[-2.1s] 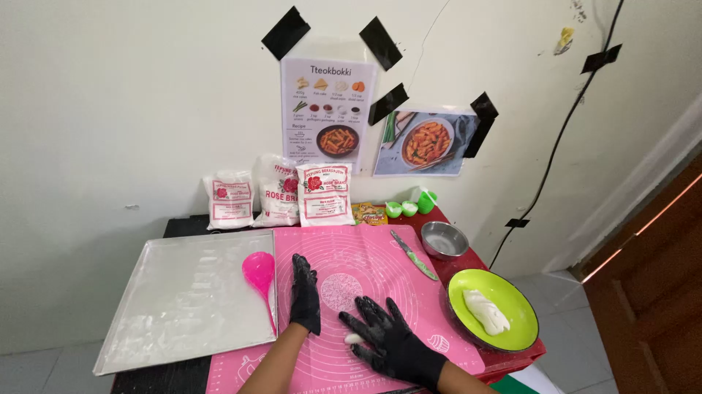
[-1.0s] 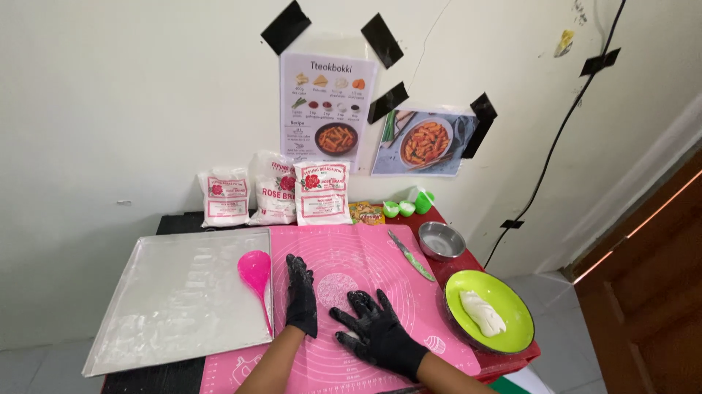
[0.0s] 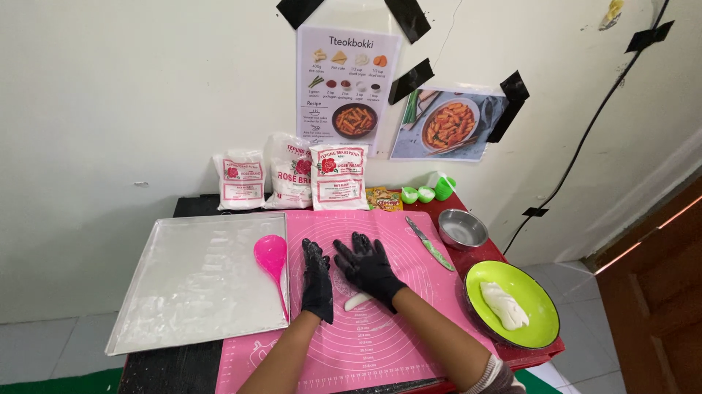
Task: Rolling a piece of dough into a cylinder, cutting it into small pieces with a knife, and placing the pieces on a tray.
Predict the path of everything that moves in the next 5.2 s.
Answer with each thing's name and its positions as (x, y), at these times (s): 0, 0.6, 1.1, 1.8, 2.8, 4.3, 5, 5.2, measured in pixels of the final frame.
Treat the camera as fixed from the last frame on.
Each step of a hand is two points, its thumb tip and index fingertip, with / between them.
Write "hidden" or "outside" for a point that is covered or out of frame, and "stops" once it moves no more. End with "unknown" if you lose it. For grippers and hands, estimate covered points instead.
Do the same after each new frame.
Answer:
white rolled dough piece: (358, 300) (364, 325) (361, 318) (348, 283) (376, 299) hidden (345, 291) (360, 293)
left hand: (297, 258)/(308, 247) (302, 250)/(304, 240) (300, 248)/(295, 236) (292, 248)/(291, 236) (294, 245)/(302, 237) (291, 248)/(288, 236) (288, 247)/(300, 238) (289, 245)/(298, 235)
right hand: (338, 272)/(331, 247) (357, 325)/(347, 293) (343, 319)/(345, 277) (325, 257)/(330, 229) (330, 294)/(326, 270) (333, 292)/(338, 269) (314, 268)/(326, 236) (325, 283)/(329, 249)

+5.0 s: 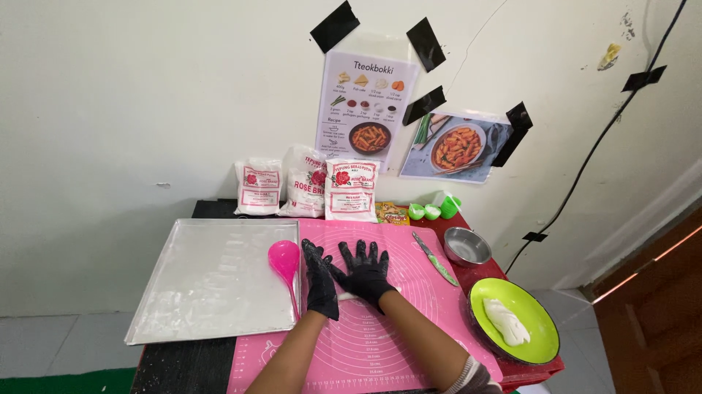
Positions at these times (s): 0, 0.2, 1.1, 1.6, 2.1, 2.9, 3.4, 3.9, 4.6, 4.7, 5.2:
white rolled dough piece: (356, 295) (370, 300) (369, 296) (369, 294) (373, 300) (380, 310) (373, 296) (371, 298) (375, 294) (383, 294) (389, 292)
green-handled knife: (433, 258) (433, 258) (433, 258) (433, 258) (433, 258) (433, 258) (433, 258) (433, 258) (426, 251) (427, 252) (428, 271)
left hand: (301, 252)/(311, 244) (302, 250)/(311, 242) (311, 255)/(302, 244) (300, 250)/(310, 243) (311, 252)/(303, 243) (347, 274)/(304, 247) (315, 257)/(308, 246) (317, 251)/(317, 242) (374, 288)/(379, 271) (382, 289)/(386, 269) (387, 292)/(388, 269)
right hand: (328, 272)/(340, 243) (336, 288)/(342, 255) (347, 313)/(347, 286) (328, 274)/(333, 246) (336, 297)/(339, 263) (342, 309)/(347, 280) (334, 284)/(338, 254) (381, 237)/(387, 222) (422, 255)/(429, 246) (424, 259)/(427, 243) (439, 282)/(434, 256)

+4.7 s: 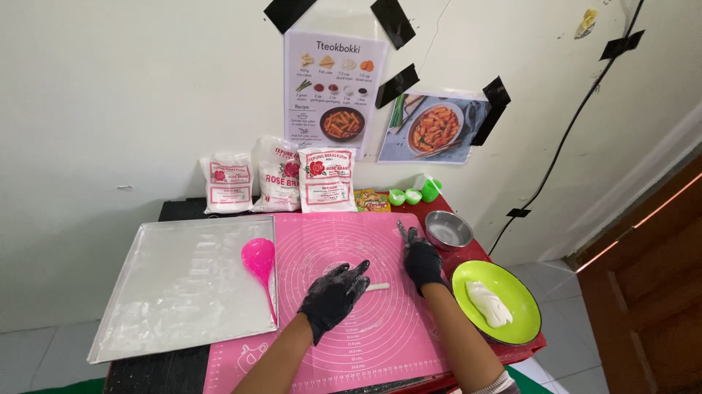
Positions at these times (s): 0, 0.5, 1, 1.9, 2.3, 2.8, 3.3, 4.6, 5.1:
green-handled knife: (411, 240) (412, 260) (415, 288) (401, 302) (405, 300) (386, 302) stops
left hand: (364, 284)/(368, 263) (370, 287)/(370, 262) (361, 290)/(370, 276) (370, 290)/(373, 266) (371, 283)/(370, 258) (366, 283)/(367, 255) (368, 289)/(374, 271) (366, 281)/(357, 248) (356, 286)/(364, 278)
right hand: (409, 246)/(412, 230) (424, 270)/(418, 244) (424, 307)/(420, 288) (406, 320)/(404, 297) (408, 319)/(407, 296) (391, 323)/(390, 299) stops

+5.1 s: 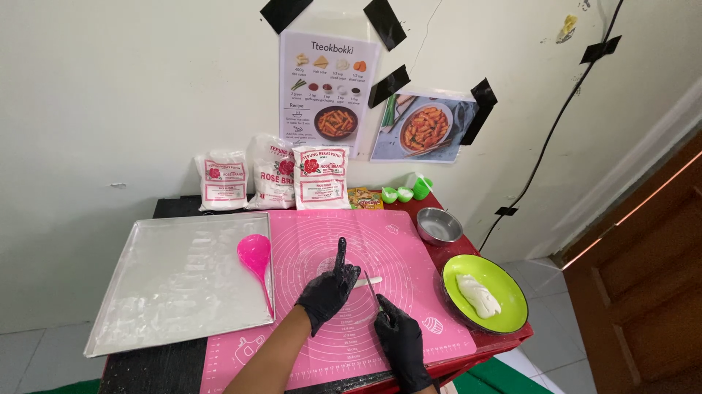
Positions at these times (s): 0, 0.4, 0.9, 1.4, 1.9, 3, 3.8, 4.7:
left hand: (348, 283)/(356, 275) (350, 284)/(356, 266) (350, 285)/(358, 273) (356, 281)/(348, 251) (358, 283)/(355, 258) (363, 278)/(347, 243) (363, 278)/(347, 242) (343, 282)/(353, 261)

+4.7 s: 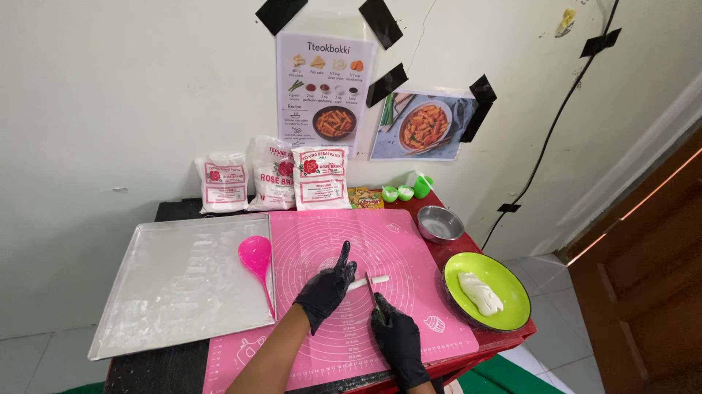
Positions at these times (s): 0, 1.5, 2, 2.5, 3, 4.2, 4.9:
white rolled dough piece: (355, 285) (348, 288) (349, 287) (348, 287) (346, 288) (339, 291) (345, 289)
green-handled knife: (376, 302) (392, 290) (380, 281) (378, 279) (379, 281) (372, 281) (387, 281)
left hand: (344, 281)/(353, 260) (362, 283)/(348, 243) (364, 285)/(348, 244) (350, 265)/(347, 245) (333, 249)/(341, 245) (329, 245)/(345, 250) (342, 260)/(346, 243)
right hand: (376, 314)/(376, 294) (399, 298)/(382, 289) (396, 281)/(380, 276) (390, 281)/(376, 275) (386, 281)/(376, 276) (385, 280)/(369, 275) (397, 288)/(385, 278)

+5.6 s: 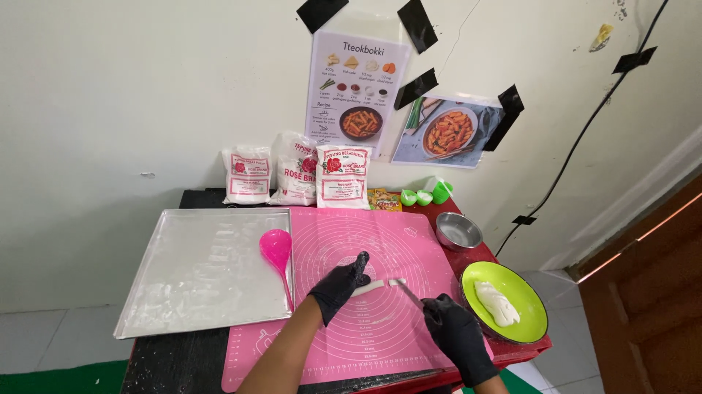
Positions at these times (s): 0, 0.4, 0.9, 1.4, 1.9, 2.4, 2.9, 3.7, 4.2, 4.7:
left hand: (373, 263)/(369, 282) (369, 280)/(366, 257) (367, 292)/(359, 282) (360, 289)/(352, 286) (344, 295)/(342, 285) (365, 293)/(361, 263) (364, 304)/(369, 275) (363, 309)/(368, 280) (353, 319)/(354, 286) (345, 324)/(343, 288)
right hand: (430, 312)/(421, 304) (434, 310)/(433, 314) stops

